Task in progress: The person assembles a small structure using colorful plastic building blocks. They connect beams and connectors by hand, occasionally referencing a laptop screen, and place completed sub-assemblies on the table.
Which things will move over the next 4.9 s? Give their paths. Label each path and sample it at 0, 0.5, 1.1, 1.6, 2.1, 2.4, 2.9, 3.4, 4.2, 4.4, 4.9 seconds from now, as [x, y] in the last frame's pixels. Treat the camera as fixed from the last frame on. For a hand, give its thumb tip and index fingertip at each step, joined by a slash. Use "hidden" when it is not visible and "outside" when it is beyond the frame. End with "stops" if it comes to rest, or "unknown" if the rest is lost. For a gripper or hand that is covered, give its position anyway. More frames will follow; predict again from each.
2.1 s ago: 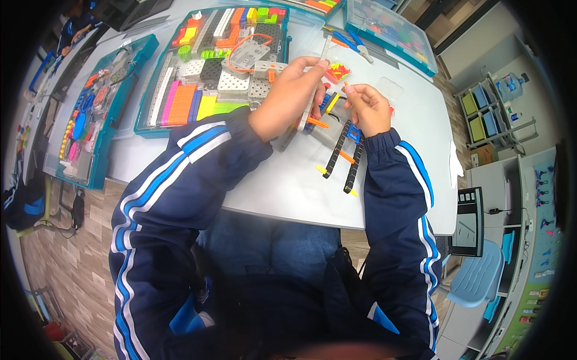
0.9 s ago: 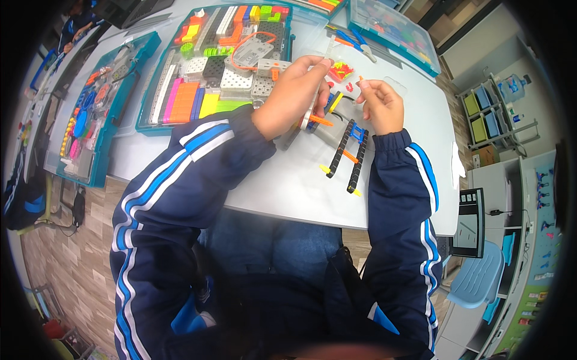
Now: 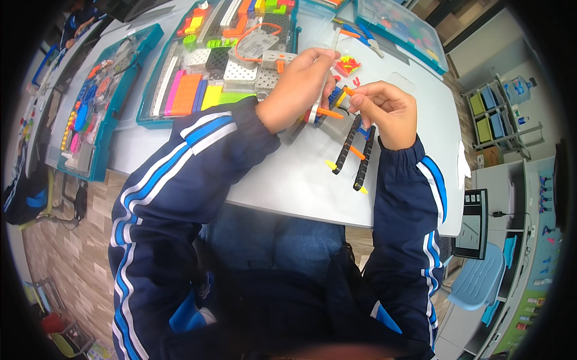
orange connector peg: [349, 91] [342, 101] [341, 92] [343, 93] [347, 91] [349, 90] [350, 89] [350, 87] [349, 80] stops

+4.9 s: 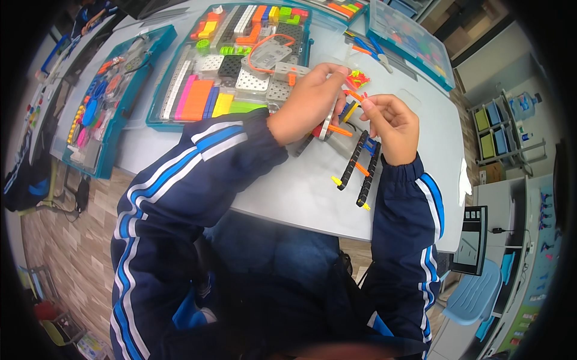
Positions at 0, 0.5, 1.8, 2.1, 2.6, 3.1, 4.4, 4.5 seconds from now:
orange connector peg: [356, 96] [353, 96] hidden hidden [357, 94] [357, 93] [344, 121] [345, 121]

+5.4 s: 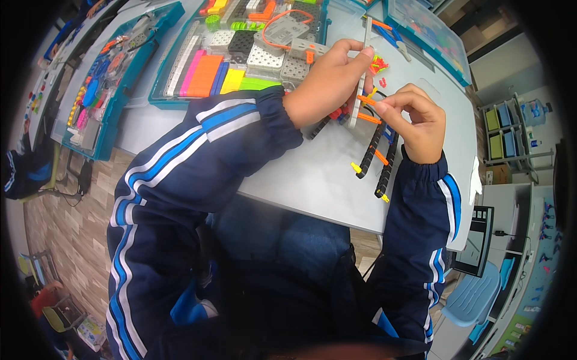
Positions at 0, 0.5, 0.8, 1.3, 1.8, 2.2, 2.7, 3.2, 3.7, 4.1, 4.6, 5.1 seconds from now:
gray perforated beam with orange end pegs: [363, 72] [365, 73] [367, 74] [370, 80] [370, 82] [373, 80] [373, 78] [377, 79] [381, 77] stops
orange connector peg: [368, 101] [371, 94] [376, 90] [379, 88] [378, 89] [383, 86] [393, 71] [392, 79] stops
left hand: [371, 52]/[373, 55] [373, 53]/[374, 57] [375, 58]/[372, 59] [384, 66]/[377, 64] [384, 67]/[377, 65] [380, 66]/[377, 62] [377, 64]/[384, 63] [384, 65]/[394, 75] [386, 69]/[395, 82] [387, 76]/[396, 83] [387, 81]/[395, 77] [385, 80]/[394, 80]
right hand: [377, 109]/[383, 105] [381, 104]/[384, 100] [385, 101]/[389, 97] [388, 98]/[391, 93] [389, 100]/[391, 95] [392, 97]/[394, 94] [404, 85]/[406, 78] [404, 90]/[405, 83] [404, 95]/[404, 87] [407, 97]/[405, 88] [407, 94]/[405, 86] [407, 91]/[406, 83]

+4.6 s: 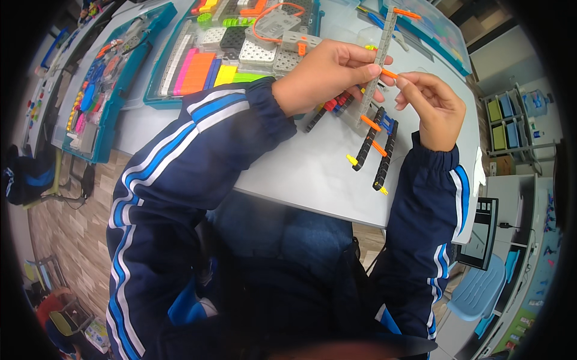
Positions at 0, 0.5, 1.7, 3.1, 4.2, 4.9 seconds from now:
gray perforated beam with orange end pegs: [377, 68] [377, 67] [351, 57] [340, 54] [338, 52] [325, 43]
orange connector peg: [389, 74] [389, 71] [373, 65] [361, 64] [364, 66] [335, 34]
left hand: [382, 70]/[391, 66] [379, 69]/[390, 69] [350, 57]/[359, 54] [337, 53]/[344, 53] [336, 56]/[343, 56] [329, 38]/[330, 33]
right hand: [404, 82]/[402, 74] [404, 80]/[402, 71] [379, 74]/[378, 63] [366, 68]/[366, 62] [370, 71]/[368, 64] [490, 275]/[491, 264]

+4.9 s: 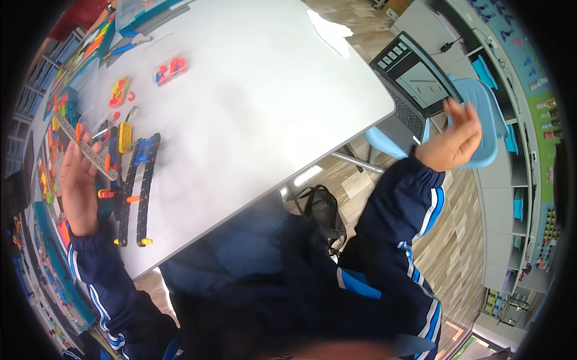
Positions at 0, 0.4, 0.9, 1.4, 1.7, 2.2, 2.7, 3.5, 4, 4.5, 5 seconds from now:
orange connector peg: [78, 132] [68, 140] stops
left hand: [73, 148]/[81, 129] [65, 151]/[69, 133] stops
right hand: [459, 117]/[450, 103] [382, 125]/[387, 125] [377, 126]/[382, 128] [373, 126]/[381, 128] [372, 124]/[382, 125] [371, 127]/[380, 129] [372, 125]/[381, 127] [368, 126]/[380, 123] stops

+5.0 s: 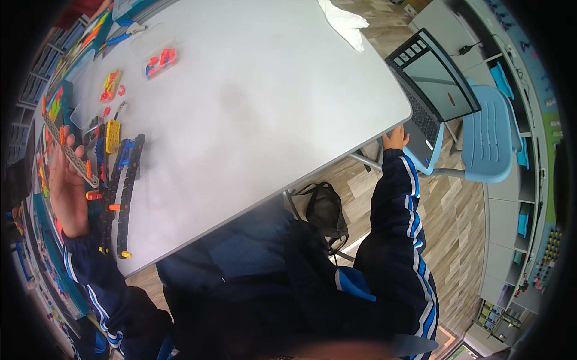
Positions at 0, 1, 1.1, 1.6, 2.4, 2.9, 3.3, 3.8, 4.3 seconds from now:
gray perforated beam with orange end pegs: [67, 151] [77, 144] [77, 143] [78, 148] [77, 147] [79, 145] [76, 144] [78, 144] [78, 138]
orange connector peg: [63, 136] [73, 129] [75, 127] [74, 125] [72, 140] [71, 136] [70, 134] [73, 133] [71, 118]
left hand: [57, 154]/[64, 131] [64, 147]/[76, 125] [65, 147]/[78, 125] [64, 150]/[76, 131] [65, 150]/[79, 131] [70, 147]/[83, 129] [65, 146]/[79, 127] [72, 148]/[83, 126] [72, 148]/[82, 119]
right hand: [377, 126]/[390, 122] [414, 124]/[420, 127] [419, 119]/[427, 122] [53, 151]/[54, 131] [85, 141]/[77, 137] [89, 145]/[75, 140] [85, 129]/[71, 133] [91, 138]/[74, 133] [79, 105]/[69, 110]

